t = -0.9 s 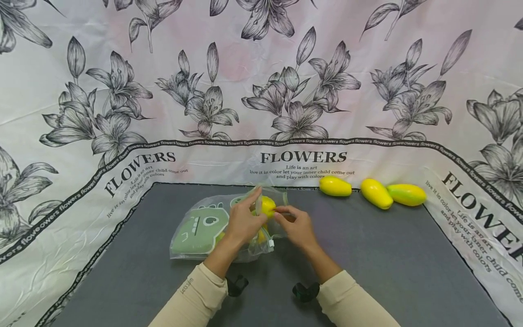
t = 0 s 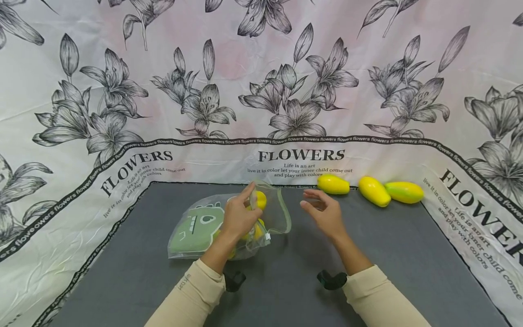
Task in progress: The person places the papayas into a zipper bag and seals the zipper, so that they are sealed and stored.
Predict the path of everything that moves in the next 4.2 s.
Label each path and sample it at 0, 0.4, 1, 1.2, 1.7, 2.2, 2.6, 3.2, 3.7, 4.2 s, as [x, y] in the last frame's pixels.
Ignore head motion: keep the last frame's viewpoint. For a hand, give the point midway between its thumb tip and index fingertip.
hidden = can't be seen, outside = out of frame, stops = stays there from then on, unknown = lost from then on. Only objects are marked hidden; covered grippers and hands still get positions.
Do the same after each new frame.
translucent zipper bag with green cartoon print: [225, 224] [224, 223] [224, 224] [224, 224] [224, 221] [222, 215] [223, 214] [221, 215] [218, 217] [218, 219]
right hand: [306, 196] [325, 185] [349, 175] [351, 177] [347, 182] [345, 181] [344, 182] [342, 185] [348, 191] [343, 193]

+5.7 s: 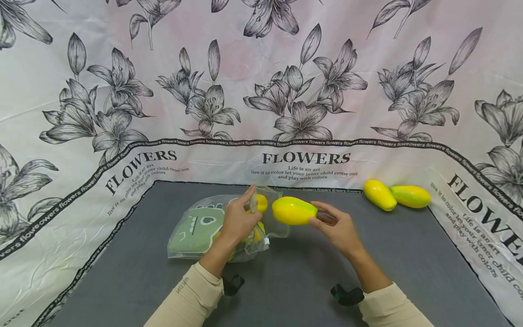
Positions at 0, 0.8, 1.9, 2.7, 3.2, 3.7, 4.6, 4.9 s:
yellow papaya: [294, 211] [280, 215] [268, 217] [262, 219] [261, 219] [263, 219] [267, 220] [267, 220]
right hand: [314, 211] [299, 214] [285, 218] [279, 217] [273, 216] [273, 216] [299, 201] [316, 192]

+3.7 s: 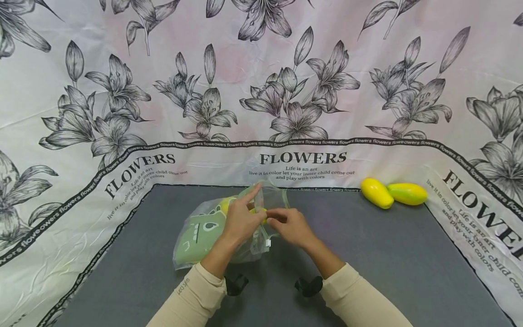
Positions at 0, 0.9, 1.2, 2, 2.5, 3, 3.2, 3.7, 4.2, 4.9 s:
right hand: [270, 215] [296, 200] [311, 191] [356, 182] [381, 185] [389, 190] [391, 192] [388, 194] [388, 195] [395, 195]

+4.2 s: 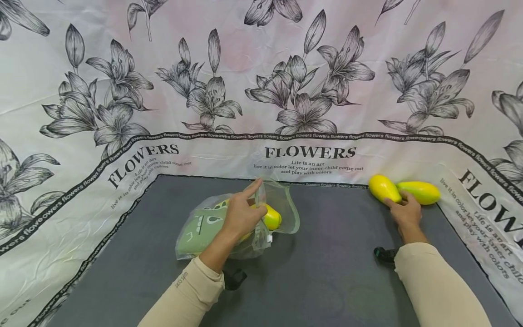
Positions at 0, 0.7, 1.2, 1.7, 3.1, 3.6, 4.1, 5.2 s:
yellow papaya: [385, 190] [387, 193] [378, 192] [365, 194] [302, 210] [289, 219] [286, 220] [281, 219]
right hand: [398, 194] [406, 194] [399, 193] [388, 195] [326, 205] [311, 212] [308, 213] [301, 215]

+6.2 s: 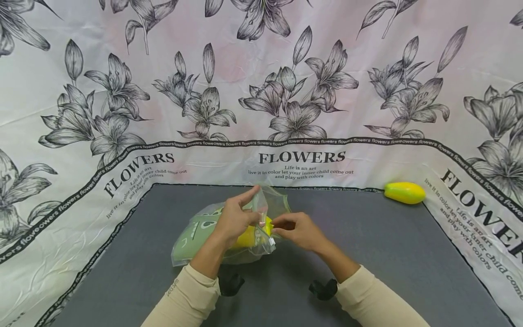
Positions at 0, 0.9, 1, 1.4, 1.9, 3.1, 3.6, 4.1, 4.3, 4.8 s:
right hand: [274, 227] [280, 220] [285, 217] [304, 203] [339, 180] [414, 170] [421, 182] [417, 186] [417, 191] [414, 194]

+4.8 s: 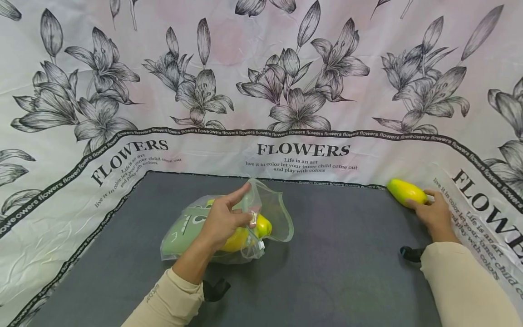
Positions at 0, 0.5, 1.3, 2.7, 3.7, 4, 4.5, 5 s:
yellow-green papaya: [407, 193] [407, 195] [395, 204] [355, 217] [298, 223] [285, 223] [270, 225] [261, 224]
left hand: [255, 199] [254, 199] [254, 200] [253, 202] [254, 204] [255, 205] [260, 206] [263, 207]
right hand: [421, 194] [422, 196] [413, 203] [378, 217] [319, 221] [305, 221] [288, 221] [276, 219]

